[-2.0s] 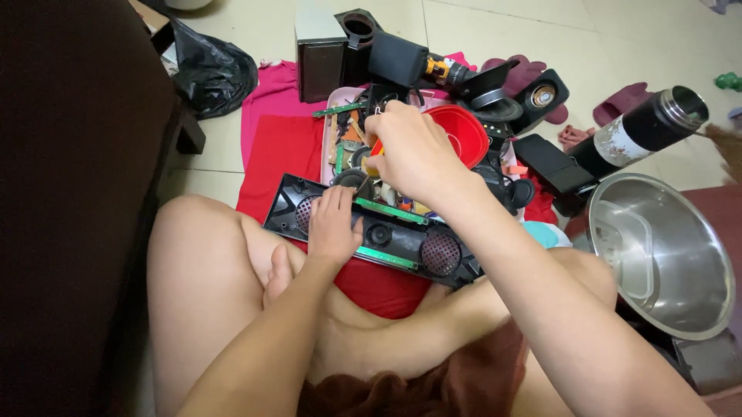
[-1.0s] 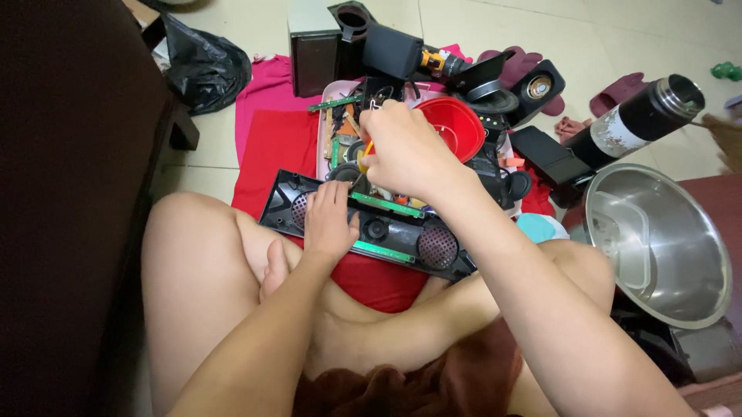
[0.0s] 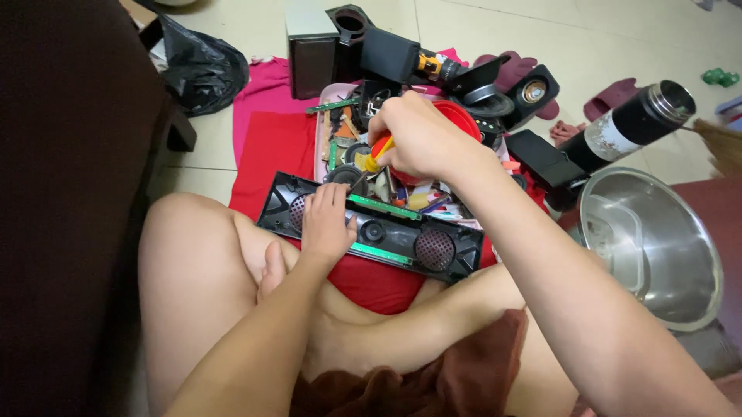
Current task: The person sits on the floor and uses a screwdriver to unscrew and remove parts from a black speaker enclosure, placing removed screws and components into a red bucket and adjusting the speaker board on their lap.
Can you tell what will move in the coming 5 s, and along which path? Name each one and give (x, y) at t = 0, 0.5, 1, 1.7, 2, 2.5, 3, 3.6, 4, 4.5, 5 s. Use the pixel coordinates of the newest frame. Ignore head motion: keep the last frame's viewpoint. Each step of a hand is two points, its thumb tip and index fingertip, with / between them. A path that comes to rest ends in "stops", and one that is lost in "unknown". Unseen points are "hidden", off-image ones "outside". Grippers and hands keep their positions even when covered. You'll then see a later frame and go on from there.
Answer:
yellow and red screwdriver: (374, 160) (375, 165) (370, 155) (380, 168) (369, 166) (370, 164) (376, 165) (376, 161) (374, 167) (365, 159) (353, 162)
right hand: (382, 160)/(377, 149) (371, 160)/(387, 140) (366, 159)/(375, 146) (385, 179)/(388, 165) (362, 165)/(373, 153) (369, 162)/(369, 144) (386, 163)/(394, 152) (381, 172)/(376, 153) (382, 161)/(386, 149) (360, 155)/(375, 142) (348, 168)/(351, 152)

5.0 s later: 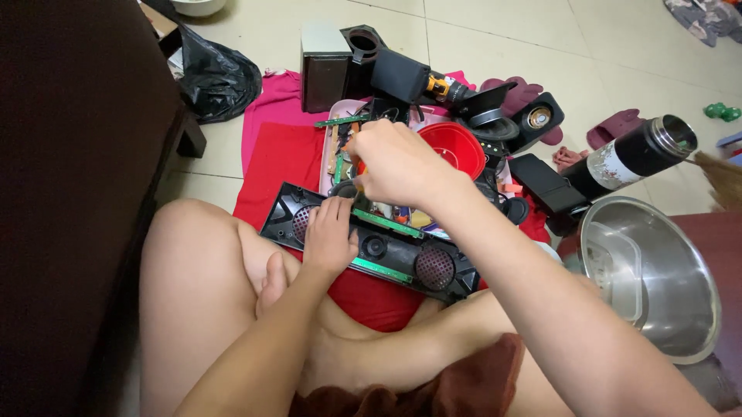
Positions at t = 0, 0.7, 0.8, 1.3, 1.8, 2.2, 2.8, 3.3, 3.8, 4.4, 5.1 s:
yellow and red screwdriver: (362, 177) (363, 178) (361, 179) (361, 181) (364, 182) (390, 181) (373, 175) (361, 174) (354, 178) (371, 173) (397, 199)
right hand: (357, 183)/(360, 167) (360, 187)/(363, 167) (359, 186)/(361, 165) (360, 191)/(365, 162) (363, 179)/(377, 161) (397, 191)/(399, 154) (374, 183)/(375, 166) (355, 167)/(362, 151) (351, 175)/(344, 159) (371, 171)/(371, 157) (395, 194)/(409, 177)

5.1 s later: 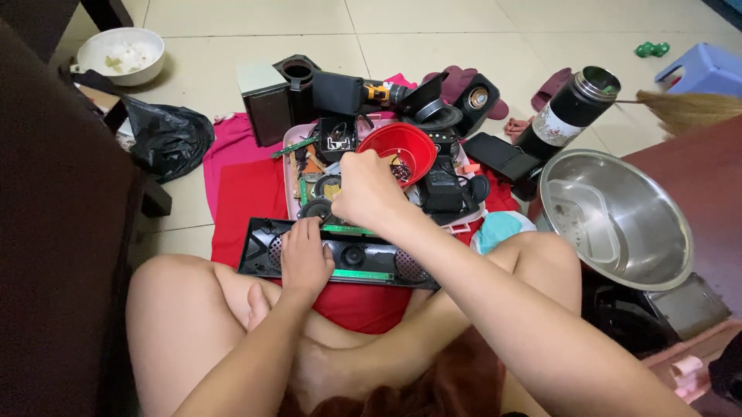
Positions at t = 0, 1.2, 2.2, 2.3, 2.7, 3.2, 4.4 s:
yellow and red screwdriver: (343, 205) (333, 196) (377, 209) (400, 223) (449, 268) (366, 254) (344, 243)
long black speaker enclosure panel: (350, 255) (343, 253) (341, 254) (340, 256) (346, 253) (331, 246) (326, 244)
left hand: (325, 250)/(320, 224) (316, 247)/(314, 221) (313, 250)/(309, 220) (317, 250)/(314, 222) (315, 283)/(306, 263) (321, 269)/(314, 266) (320, 263)/(311, 260)
right hand: (339, 200)/(350, 183) (335, 191)/(349, 185) (388, 196)/(397, 201) (413, 220)/(419, 223) (463, 274)/(476, 267) (364, 244)/(380, 241) (341, 230)/(363, 230)

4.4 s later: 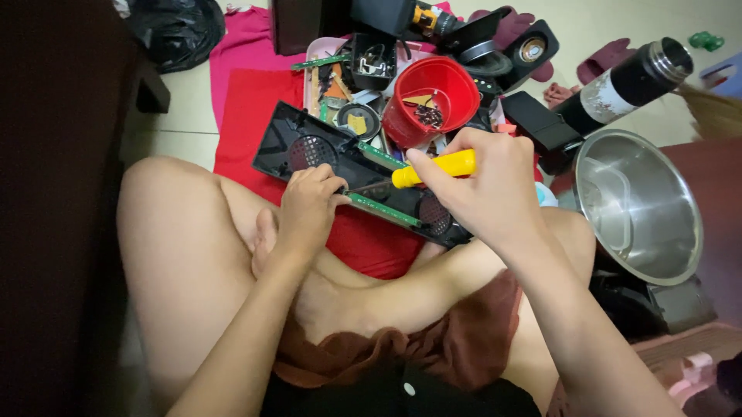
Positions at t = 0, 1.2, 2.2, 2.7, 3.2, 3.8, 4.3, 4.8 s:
yellow and red screwdriver: (415, 175) (460, 190) (536, 215) (540, 210) (516, 205) (509, 236) (478, 244) (474, 242)
long black speaker enclosure panel: (364, 176) (373, 185) (374, 178) (375, 185) (373, 190) (365, 186) stops
left hand: (355, 195)/(345, 190) (341, 199)/(334, 192) (381, 217)/(388, 155) (392, 225)/(406, 159) (390, 231)/(401, 163) (406, 224)/(402, 220) stops
right hand: (417, 159)/(441, 164) (470, 184)/(480, 192) (546, 225)/(552, 217) (551, 219)/(554, 215) (525, 216)/(532, 210) (524, 242)/(538, 231) (489, 250)/(504, 240) (482, 250)/(497, 240)

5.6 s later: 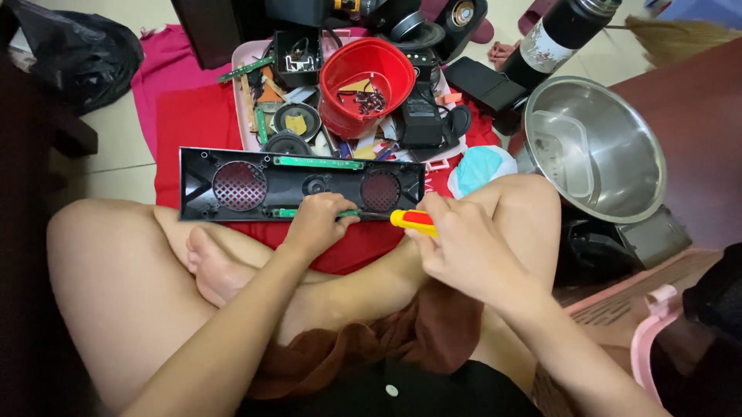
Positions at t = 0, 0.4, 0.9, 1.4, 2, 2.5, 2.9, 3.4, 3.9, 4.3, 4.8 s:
yellow and red screwdriver: (405, 219) (402, 224) (402, 238) (407, 235) (386, 238) (392, 239) (394, 239) (417, 249) (452, 194) (445, 200) (442, 198)
long black speaker enclosure panel: (307, 185) (307, 191) (307, 196) (307, 204) (309, 204) (307, 204) (306, 204) (304, 193) stops
left hand: (355, 219)/(353, 212) (363, 227)/(349, 153) (347, 230)/(345, 160) (350, 235)/(346, 169) (351, 238)/(346, 174) (350, 240)/(343, 171) (348, 238)/(346, 171) (348, 231)/(340, 159) (367, 221)/(355, 211) stops
right hand: (415, 238)/(422, 219) (417, 243)/(423, 226) (394, 248)/(417, 258) (404, 241)/(417, 237) (400, 249)/(394, 249) (403, 254)/(399, 244) (391, 257)/(402, 235) (427, 246)/(422, 254) (455, 192)/(458, 194) (448, 201)/(450, 197) (443, 201)/(447, 197)

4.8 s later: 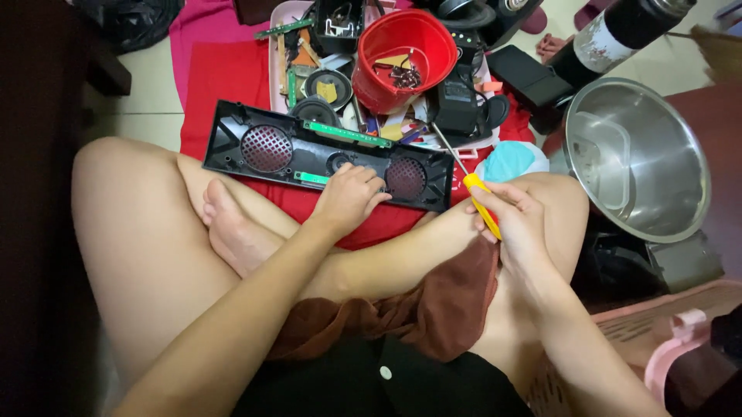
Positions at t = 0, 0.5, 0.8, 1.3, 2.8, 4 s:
yellow and red screwdriver: (474, 184) (475, 186) (473, 186) (472, 186) (452, 208) (441, 211)
left hand: (390, 197)/(381, 188) (392, 196)/(380, 186) (383, 204)/(377, 187) (288, 182)/(288, 173) (366, 194)/(361, 177) (387, 196)/(385, 144)
right hand: (475, 187)/(479, 184) (477, 187)/(480, 185) (475, 188)/(479, 185) (474, 187)/(477, 185) (462, 224)/(467, 207) (449, 223)/(454, 211)

